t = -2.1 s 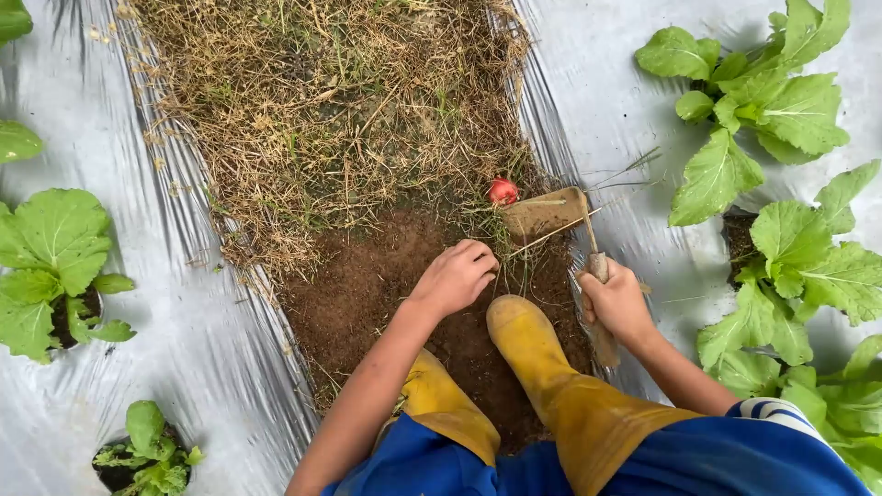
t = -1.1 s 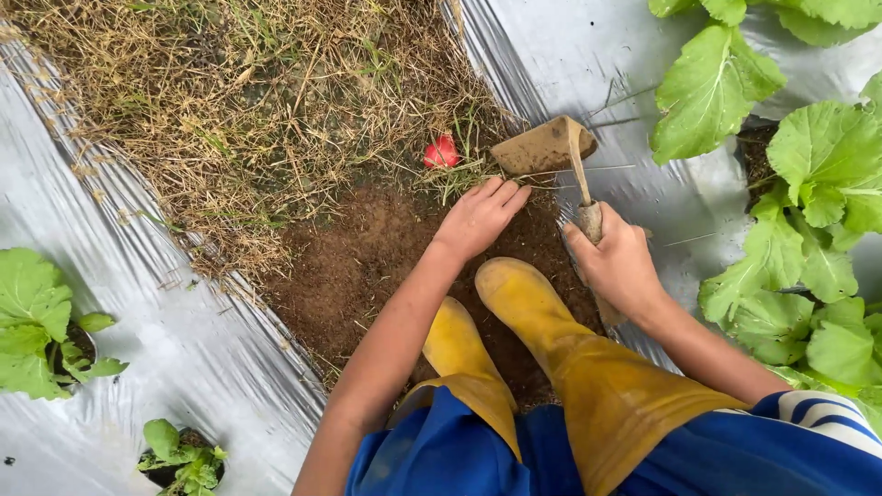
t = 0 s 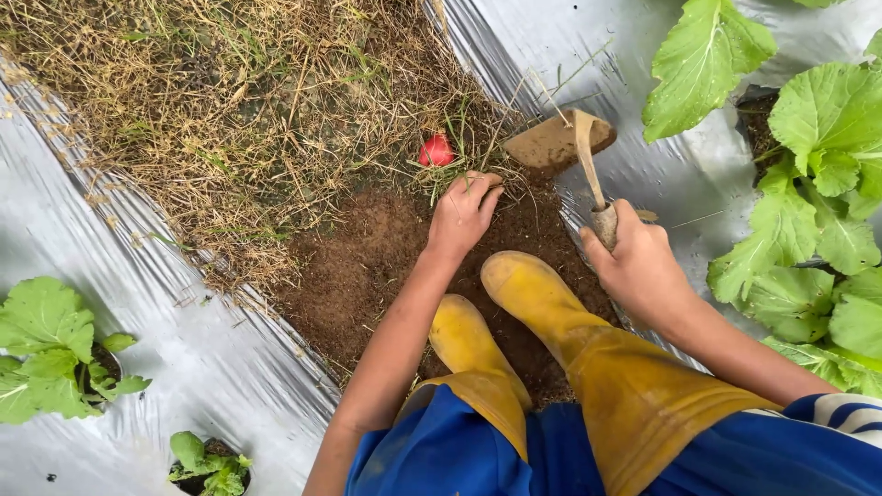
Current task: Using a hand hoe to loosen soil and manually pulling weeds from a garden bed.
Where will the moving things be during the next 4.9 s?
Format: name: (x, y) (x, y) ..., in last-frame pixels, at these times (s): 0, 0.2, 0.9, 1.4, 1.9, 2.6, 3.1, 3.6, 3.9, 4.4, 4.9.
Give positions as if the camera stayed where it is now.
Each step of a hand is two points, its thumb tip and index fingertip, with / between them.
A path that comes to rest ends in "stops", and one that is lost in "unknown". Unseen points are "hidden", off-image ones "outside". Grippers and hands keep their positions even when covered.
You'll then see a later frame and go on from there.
hand hoe with wooden handle: (572, 141) (566, 154) (550, 139) (571, 116) (576, 104) (546, 157) (578, 112) (566, 127) (558, 152) (545, 118) (561, 71)
bunch of grassy weeds: (460, 168) (456, 164) (447, 175) (441, 174) (441, 174) (439, 167) (459, 183) (451, 175) (442, 173) (446, 178) (444, 180)
left hand: (498, 191)/(499, 182) (490, 190)/(488, 164) (485, 187)/(476, 184) (483, 188)/(476, 182) (483, 188)/(476, 182) (479, 185)/(477, 173) (536, 224)/(547, 218) (498, 201)/(497, 207) (487, 198)/(478, 172) (484, 191)/(470, 195) (481, 197)/(471, 205)
right hand: (588, 232)/(607, 237) (583, 238)/(602, 245) (562, 229)/(578, 226) (578, 213)/(586, 225) (579, 216)/(586, 211) (566, 249)/(575, 249) (596, 225)/(604, 225) (588, 226)/(594, 224) (579, 246)/(585, 245) (567, 218)/(577, 217) (563, 203)/(571, 198)

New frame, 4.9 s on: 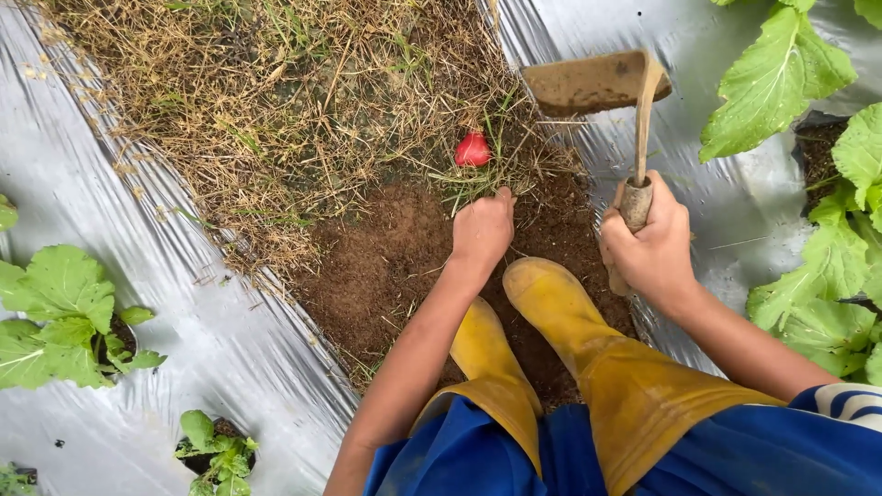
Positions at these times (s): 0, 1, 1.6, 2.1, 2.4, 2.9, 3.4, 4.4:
hand hoe with wooden handle: (623, 85) (550, 133) (552, 138) (537, 139) (572, 80) (528, 135) (499, 162) (521, 146)
bunch of grassy weeds: (480, 183) (480, 188) (470, 192) (482, 195) (484, 192) (486, 192) (481, 204) (485, 197)
left hand: (515, 204)/(503, 210) (508, 211)/(501, 212) (520, 188)/(522, 171) (499, 212)/(493, 213) (495, 218)/(493, 214) (493, 213)/(492, 217) (491, 215)/(491, 218) (518, 223)/(501, 221)
right hand: (608, 220)/(617, 216) (567, 226)/(565, 229) (572, 234)/(575, 244) (559, 225)/(558, 233) (572, 201)/(572, 197) (549, 221)/(550, 218) (543, 235)/(544, 235) (550, 233)/(546, 232)

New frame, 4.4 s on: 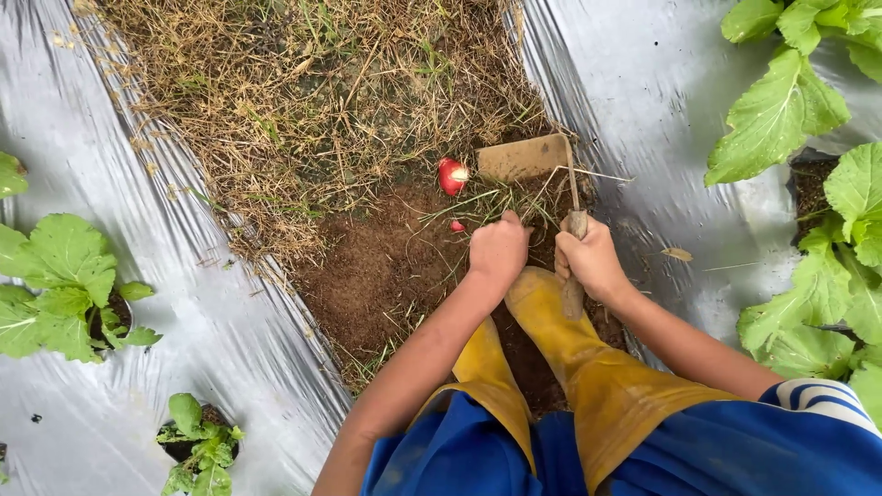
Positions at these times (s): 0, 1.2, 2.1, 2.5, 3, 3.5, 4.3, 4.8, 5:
hand hoe with wooden handle: (542, 157) (543, 161) (541, 174) (552, 183) (554, 151) (547, 159) (556, 142) (551, 180) (547, 181)
bunch of grassy weeds: (499, 204) (504, 215) (500, 228) (504, 219) hidden hidden hidden hidden hidden
left hand: (528, 233)/(511, 230) (525, 236)/(512, 248) (500, 256)/(489, 253) (554, 224)/(553, 222) (528, 247)/(540, 236) (529, 251)/(538, 244) (531, 249)/(549, 237) (537, 257)/(546, 249) (537, 253)/(552, 243)
right hand: (562, 243)/(559, 241) (567, 234)/(569, 236) (569, 252)/(567, 250) (579, 266)/(578, 270) (576, 234)/(573, 231) (568, 237)/(566, 238) (574, 232)/(572, 230) (572, 257)/(570, 255) (572, 253)/(570, 256)

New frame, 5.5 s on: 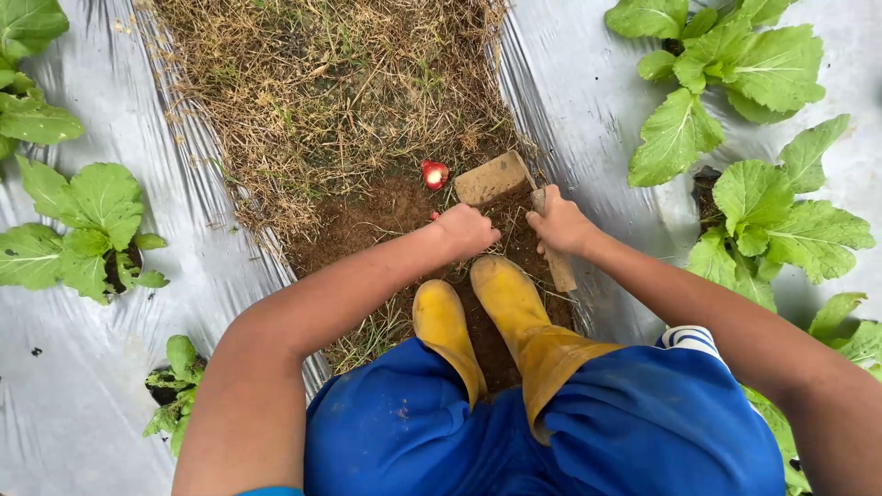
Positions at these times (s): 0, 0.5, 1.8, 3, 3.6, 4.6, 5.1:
hand hoe with wooden handle: (504, 176) (510, 178) (508, 177) (514, 151) (521, 151) (526, 193) (550, 173)
left hand: (483, 240)/(485, 238) (518, 238)/(489, 240) (498, 241)/(500, 239) (505, 240)/(506, 235) (512, 246)/(512, 244) (526, 243)/(531, 240) (518, 239)/(526, 237)
right hand: (532, 218)/(541, 211) (534, 215)/(538, 223) (534, 225)/(540, 228) (530, 206)/(535, 212) (545, 204)/(546, 214) (556, 240)/(566, 236) (577, 226)/(590, 213)

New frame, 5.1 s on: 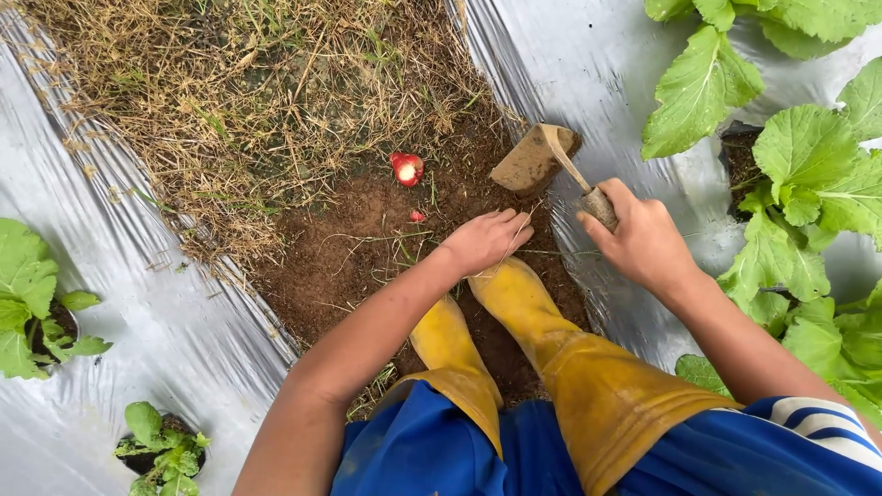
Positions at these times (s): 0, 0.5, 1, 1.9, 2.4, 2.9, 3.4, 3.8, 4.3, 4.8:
hand hoe with wooden handle: (544, 157) (538, 165) (512, 135) (487, 136) (416, 177) (430, 177) (429, 179) (455, 129) (441, 154) (407, 208)
red fruit: (407, 168) (407, 168) (407, 168) (407, 168) (384, 228) (377, 229) (372, 231) (323, 253) stops
left hand: (515, 238)/(524, 233) (483, 236)/(481, 240) (443, 276)/(425, 276) (426, 245)/(417, 246) (445, 245)/(441, 243) (430, 247)/(431, 243) (441, 251)/(441, 252) (431, 246)/(439, 241) (430, 253)/(436, 249) (437, 254)/(442, 247)
right hand: (585, 219)/(598, 201) (574, 224)/(594, 213) (551, 198)/(568, 191) (516, 187)/(510, 191) (453, 216)/(451, 223) (468, 222)/(468, 240) (465, 226)/(464, 240) (487, 181)/(480, 194) (470, 200)/(470, 230) (443, 246)/(452, 277)

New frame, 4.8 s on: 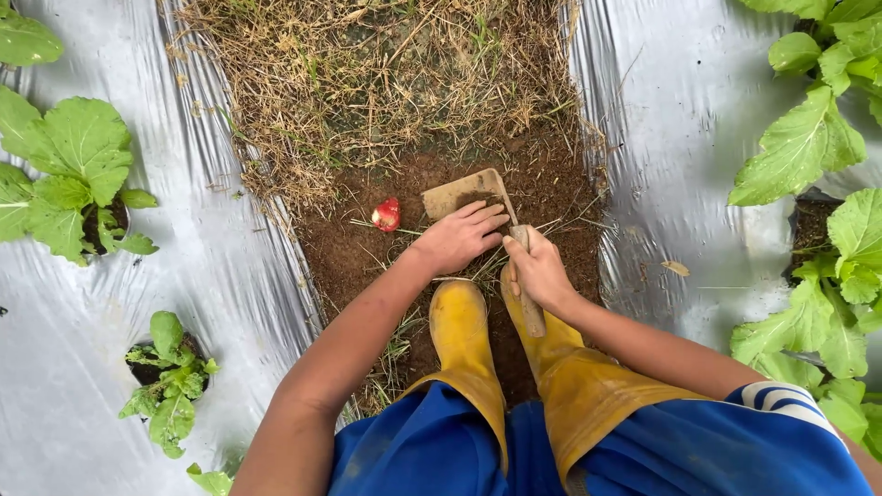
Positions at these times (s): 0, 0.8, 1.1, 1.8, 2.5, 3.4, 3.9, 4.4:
hand hoe with wooden handle: (481, 189) (545, 160) (546, 132) (545, 175) (545, 182) (543, 143) (586, 79) (595, 76)
left hand: (490, 242)/(497, 237) (507, 276)/(517, 251) (490, 275)/(487, 263) (467, 264)/(453, 260) (511, 237)/(522, 235) (515, 239)/(519, 237) (508, 240)/(522, 232) (505, 241)/(522, 234)
right hand: (505, 234)/(506, 266) (562, 221)/(558, 244) (561, 187)/(555, 216) (565, 227)/(559, 261) (569, 235)/(564, 271) (560, 203)/(553, 235) (590, 152)/(578, 189) (597, 155)/(587, 183)

